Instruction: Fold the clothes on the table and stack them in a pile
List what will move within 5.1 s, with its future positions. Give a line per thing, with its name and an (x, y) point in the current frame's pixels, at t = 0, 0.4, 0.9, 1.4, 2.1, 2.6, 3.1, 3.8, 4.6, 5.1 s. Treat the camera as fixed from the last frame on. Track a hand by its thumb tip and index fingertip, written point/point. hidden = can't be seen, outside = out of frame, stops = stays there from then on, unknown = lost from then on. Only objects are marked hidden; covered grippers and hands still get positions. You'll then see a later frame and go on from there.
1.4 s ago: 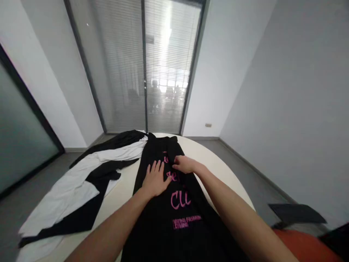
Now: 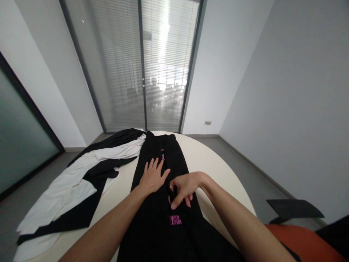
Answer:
black T-shirt with pink lettering: (165, 195) (165, 194) (165, 193) (168, 193) (165, 195) (164, 192) (165, 187) (165, 187) (165, 186) (167, 181)
left hand: (169, 170)/(163, 160) (167, 172)/(166, 166) (166, 169)/(167, 168) (166, 169)/(167, 169) (166, 168)/(169, 162) (167, 172)/(169, 164) (167, 170)/(169, 164) (167, 169)/(170, 163) (149, 156)/(152, 150) (153, 150)/(154, 142)
right hand: (172, 214)/(174, 199) (182, 236)/(175, 211) (198, 260)/(180, 238) (215, 250)/(177, 245) (182, 173)/(181, 169) (179, 157)/(179, 158) (164, 142)/(170, 141) unknown

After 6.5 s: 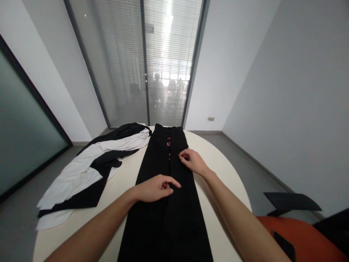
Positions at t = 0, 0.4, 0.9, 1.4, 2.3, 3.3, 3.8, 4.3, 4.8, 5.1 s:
black T-shirt with pink lettering: (167, 189) (167, 190) (169, 190) (174, 190) (176, 192) (179, 195) (169, 196) (169, 193) (168, 189) (167, 189)
left hand: (172, 192)/(180, 187) (178, 187)/(177, 172) (197, 233)/(196, 192) outside/(217, 236) outside/(221, 244) outside/(226, 251) (178, 184)/(177, 194) (180, 220)/(183, 215) (180, 221)/(180, 220) (174, 221)/(178, 222)
right hand: (182, 159)/(179, 156) (181, 173)/(175, 174) (199, 167)/(195, 167) (201, 172)/(202, 165) (219, 183)/(214, 174) (232, 204)/(212, 181) (186, 204)/(179, 195) (177, 163)/(175, 162) (175, 161)/(170, 160) (174, 164)/(167, 158)

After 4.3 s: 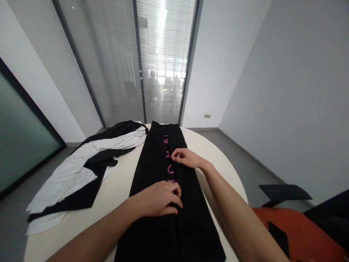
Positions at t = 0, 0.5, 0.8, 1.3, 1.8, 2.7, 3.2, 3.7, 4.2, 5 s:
black T-shirt with pink lettering: (167, 189) (165, 186) (165, 185) (165, 186) (165, 183) (163, 181) stops
left hand: (178, 215)/(181, 210) (178, 216)/(179, 215) (172, 217)/(176, 218) (165, 206)/(169, 199) (157, 201)/(164, 193) (137, 167)/(137, 165) (136, 182)/(131, 180) (135, 179)/(129, 178) (148, 236)/(148, 223) (129, 254)/(135, 253)
right hand: (174, 159)/(172, 158) (172, 157)/(167, 156) (171, 160)/(164, 155) (166, 159)/(165, 156) (161, 158)/(165, 157) (152, 203)/(148, 198) (156, 204)/(151, 203) (157, 192)/(153, 195) (162, 193)/(161, 188) (158, 186)/(163, 181)

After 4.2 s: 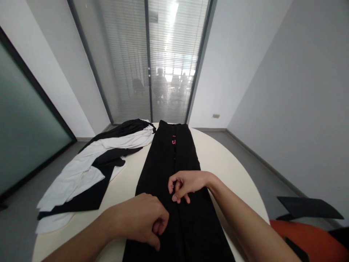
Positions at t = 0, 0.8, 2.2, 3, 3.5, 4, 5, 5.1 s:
left hand: (158, 254)/(158, 237) outside (168, 202)/(179, 186) (181, 242)/(194, 240) outside outside outside outside
right hand: (174, 204)/(172, 196) (169, 195)/(173, 188) (173, 146)/(175, 142) (181, 163)/(179, 154) (195, 158)/(195, 157) (194, 155)/(194, 150) (198, 169)/(196, 155) (199, 176)/(195, 156)

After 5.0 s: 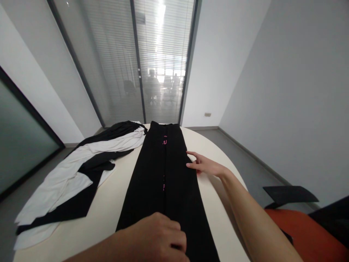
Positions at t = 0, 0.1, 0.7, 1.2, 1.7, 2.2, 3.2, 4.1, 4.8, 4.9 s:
left hand: outside outside outside/(197, 258) (212, 257)/(205, 250) outside (163, 208)/(173, 205) (166, 215)/(168, 215) (164, 235)/(169, 232) (166, 236)/(170, 232) (167, 234)/(170, 231)
right hand: (186, 167)/(186, 153) (187, 173)/(185, 154) (189, 179)/(183, 163) (189, 185)/(181, 179) (188, 181)/(185, 176) (173, 172)/(170, 159) (166, 169)/(164, 169) (165, 170)/(162, 169) (166, 144)/(167, 144) (164, 143)/(165, 143)

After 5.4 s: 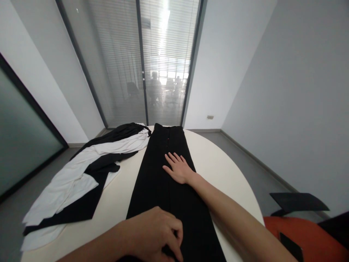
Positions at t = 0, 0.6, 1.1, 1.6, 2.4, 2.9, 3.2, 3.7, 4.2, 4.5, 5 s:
black T-shirt with pink lettering: (169, 189) (170, 193) (170, 193) (169, 192) (169, 176) (169, 171) (169, 169) (168, 167) (168, 167) (168, 169) (170, 185)
left hand: outside (148, 189)/(147, 187) (143, 184)/(142, 183) (143, 184)/(141, 185) (153, 177)/(154, 170) (153, 170)/(151, 166) (152, 168)/(151, 164) (146, 167)/(143, 156) (144, 173)/(139, 167) (144, 178)/(139, 173) (147, 196)/(137, 194)
right hand: (163, 166)/(165, 155) (192, 175)/(193, 175) outside/(172, 260) outside (170, 177)/(168, 177) (201, 172)/(178, 161) (192, 173)/(184, 158) (188, 169)/(188, 159) (191, 177)/(192, 167) (195, 184)/(191, 168) (196, 191)/(194, 182)

